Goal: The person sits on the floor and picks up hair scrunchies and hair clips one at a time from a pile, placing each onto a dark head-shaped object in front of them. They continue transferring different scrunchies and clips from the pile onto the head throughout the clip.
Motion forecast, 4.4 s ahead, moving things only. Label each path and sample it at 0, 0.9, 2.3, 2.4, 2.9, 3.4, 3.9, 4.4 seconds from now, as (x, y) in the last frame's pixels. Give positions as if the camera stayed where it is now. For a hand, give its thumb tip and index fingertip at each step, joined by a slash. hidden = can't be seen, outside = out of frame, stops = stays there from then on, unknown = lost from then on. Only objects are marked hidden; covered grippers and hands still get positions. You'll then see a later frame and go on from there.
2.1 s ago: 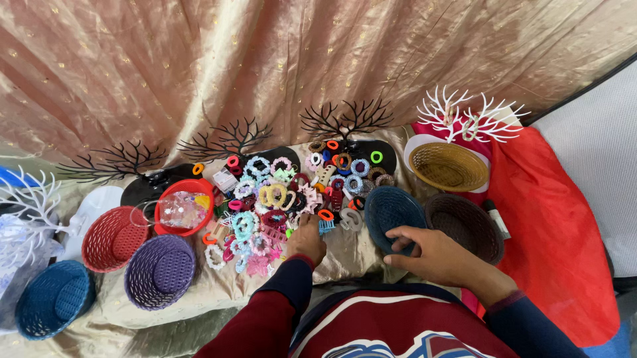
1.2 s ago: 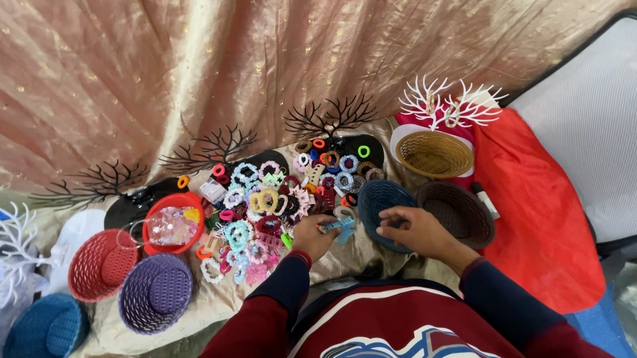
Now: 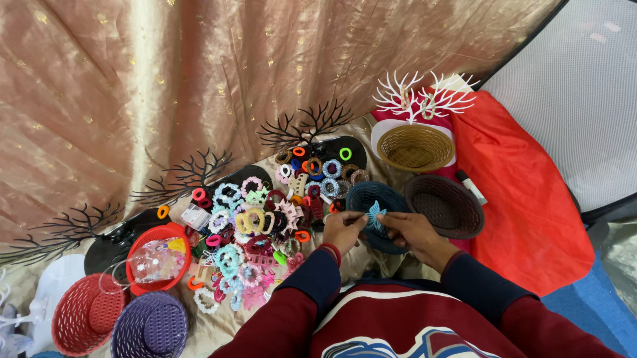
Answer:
light blue butterfly clip: (375, 216) (391, 188) (381, 192) stops
gray looped claw clip: (335, 219) (335, 219) (335, 219) (335, 219) (335, 219) (335, 219) (334, 227) (334, 233)
left hand: (365, 218)/(366, 216) (357, 235)/(345, 224) (358, 237)/(344, 227) (358, 238)/(344, 228) (362, 235)/(350, 231) (352, 230)/(343, 230) (338, 230)/(331, 231) (337, 232)/(327, 237)
right hand: (382, 219)/(380, 220) (396, 187)/(396, 178) (379, 191)/(375, 180) (378, 190)/(375, 178) (384, 188)/(381, 176) (384, 189)/(383, 173) (395, 221)/(394, 209) (389, 233)/(386, 221)

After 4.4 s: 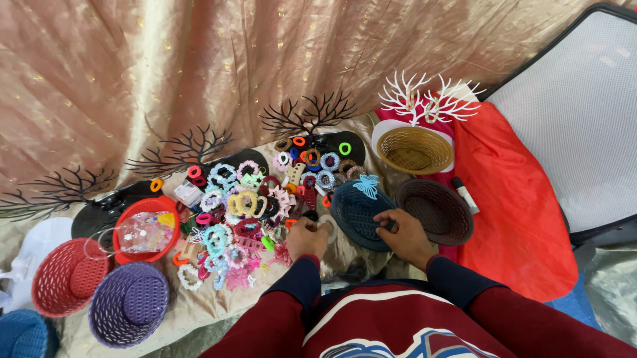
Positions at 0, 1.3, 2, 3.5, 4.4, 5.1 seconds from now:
dark teal woven basket: (364, 215) (364, 215) (372, 219) (362, 228) (368, 224) (362, 225)
gray looped claw clip: (324, 226) (380, 227) (397, 214) (394, 209) (402, 202) (362, 207)
left hand: (327, 225)/(317, 230) (368, 229)/(367, 221) (349, 223)/(336, 212) (337, 237)/(326, 227) (341, 235)/(329, 224) (311, 223)/(312, 200)
right hand: (378, 232)/(378, 220) (383, 230)/(383, 212) (395, 217)/(397, 207) (387, 207)/(390, 201) (388, 208)/(397, 192) (375, 214)/(380, 205)

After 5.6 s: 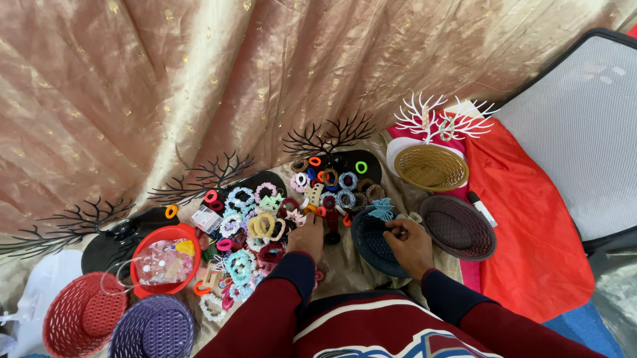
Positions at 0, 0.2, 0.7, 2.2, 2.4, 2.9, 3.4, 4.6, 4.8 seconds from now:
dark teal woven basket: (386, 241) (386, 241) (386, 241) (386, 241) (388, 244) (375, 240) (372, 241) (380, 237) (384, 236)
maroon rounded claw clip: hidden hidden hidden (373, 233) (380, 234) (399, 242) (412, 241) (417, 238) (419, 231)
left hand: (318, 247)/(316, 220) (313, 242)/(311, 224) (322, 227)/(314, 227) (355, 245)/(358, 233) (355, 243)/(357, 233) (343, 238)/(343, 229) (339, 237)/(340, 229) (354, 249)/(349, 231) (356, 254)/(353, 230)
right hand: (386, 235)/(389, 226) (381, 235)/(383, 227) (378, 237)/(378, 229) (382, 238)/(384, 234) (389, 239)/(393, 234) (407, 245)/(411, 238) (418, 242)/(423, 236) (412, 241)/(422, 230) (411, 235)/(426, 216)

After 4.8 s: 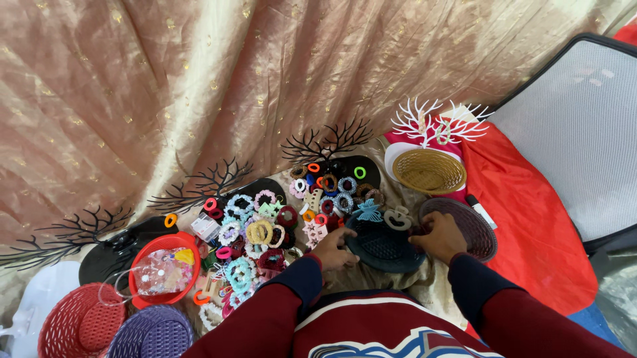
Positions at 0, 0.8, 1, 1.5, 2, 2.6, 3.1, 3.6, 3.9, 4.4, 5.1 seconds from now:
pale pink star clip: (316, 233) (315, 231) (317, 234) (319, 235) (318, 234) (336, 222) (359, 239) (361, 239) (371, 241) (400, 255) (417, 263)
left hand: (357, 258)/(354, 235) (324, 250)/(318, 231) (320, 246)/(318, 236) (314, 244)/(309, 238) (320, 248)/(302, 233) (338, 233)/(327, 224) (354, 253)/(347, 238) (357, 244)/(344, 239) (364, 238)/(357, 247) (357, 247)/(349, 251) (357, 249)/(353, 252)
right hand: (411, 239)/(426, 220) (414, 232)/(429, 217) (415, 230)/(426, 215) (411, 232)/(418, 218) (395, 239)/(399, 223) (360, 228)/(356, 241) (374, 231)/(373, 243) (374, 243)/(370, 248) (384, 245)/(382, 250) (412, 260)/(420, 272) (428, 266)/(435, 282)

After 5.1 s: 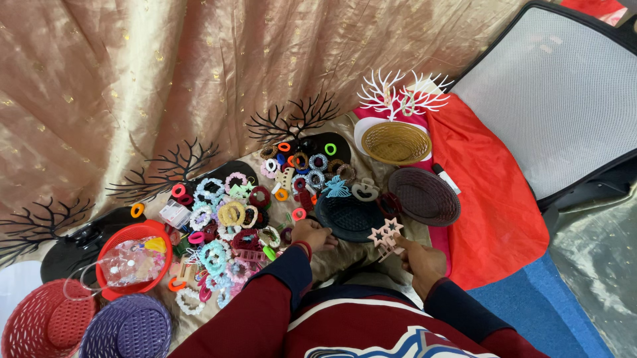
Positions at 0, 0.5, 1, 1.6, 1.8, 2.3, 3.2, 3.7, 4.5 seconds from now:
pale pink star clip: (386, 236) (378, 232) (376, 233) (375, 231) (375, 230) (375, 230) (374, 234) (371, 235) hidden
dark red long claw clip: (306, 200) (306, 200) (306, 200) (306, 200) (306, 200) (306, 200) (306, 200) (303, 203) (293, 218)
left hand: (328, 228)/(325, 231) (328, 228)/(326, 232) (329, 224)/(326, 227) (326, 224)/(327, 236) (325, 226)/(328, 236) (329, 225)/(326, 234) (312, 232)/(308, 237) (310, 217)/(295, 193) (290, 224)/(284, 213)
right hand: (397, 238)/(404, 252) (388, 232)/(394, 247) (383, 232)/(388, 250) (382, 232)/(388, 244) (381, 232)/(385, 245) (379, 231)/(383, 246) (378, 221)/(393, 218) (379, 217)/(388, 213) (338, 222)/(340, 207)

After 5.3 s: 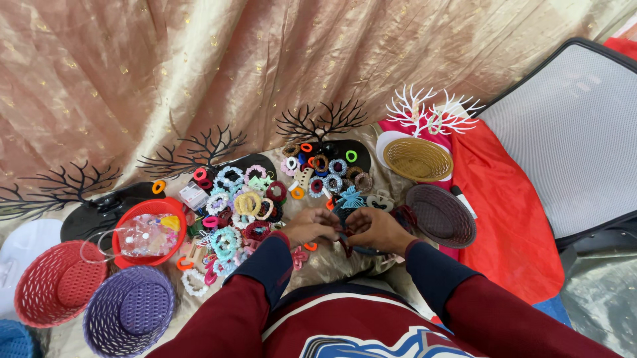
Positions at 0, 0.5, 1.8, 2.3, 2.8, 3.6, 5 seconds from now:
dark red long claw clip: (341, 237) (337, 215) (331, 223) (334, 220) (338, 224) stops
left hand: (333, 234)/(336, 222) (334, 217)/(335, 208) (327, 213)/(321, 217) (329, 211)/(319, 213) (337, 215)/(328, 222) (336, 216)/(324, 224) (339, 221)/(333, 218)
right hand: (348, 243)/(348, 225) (351, 224)/(349, 219) (364, 228)/(361, 223) (373, 232)/(369, 229) (376, 233)/(371, 230) (373, 236)/(368, 232) (360, 254)/(357, 246)

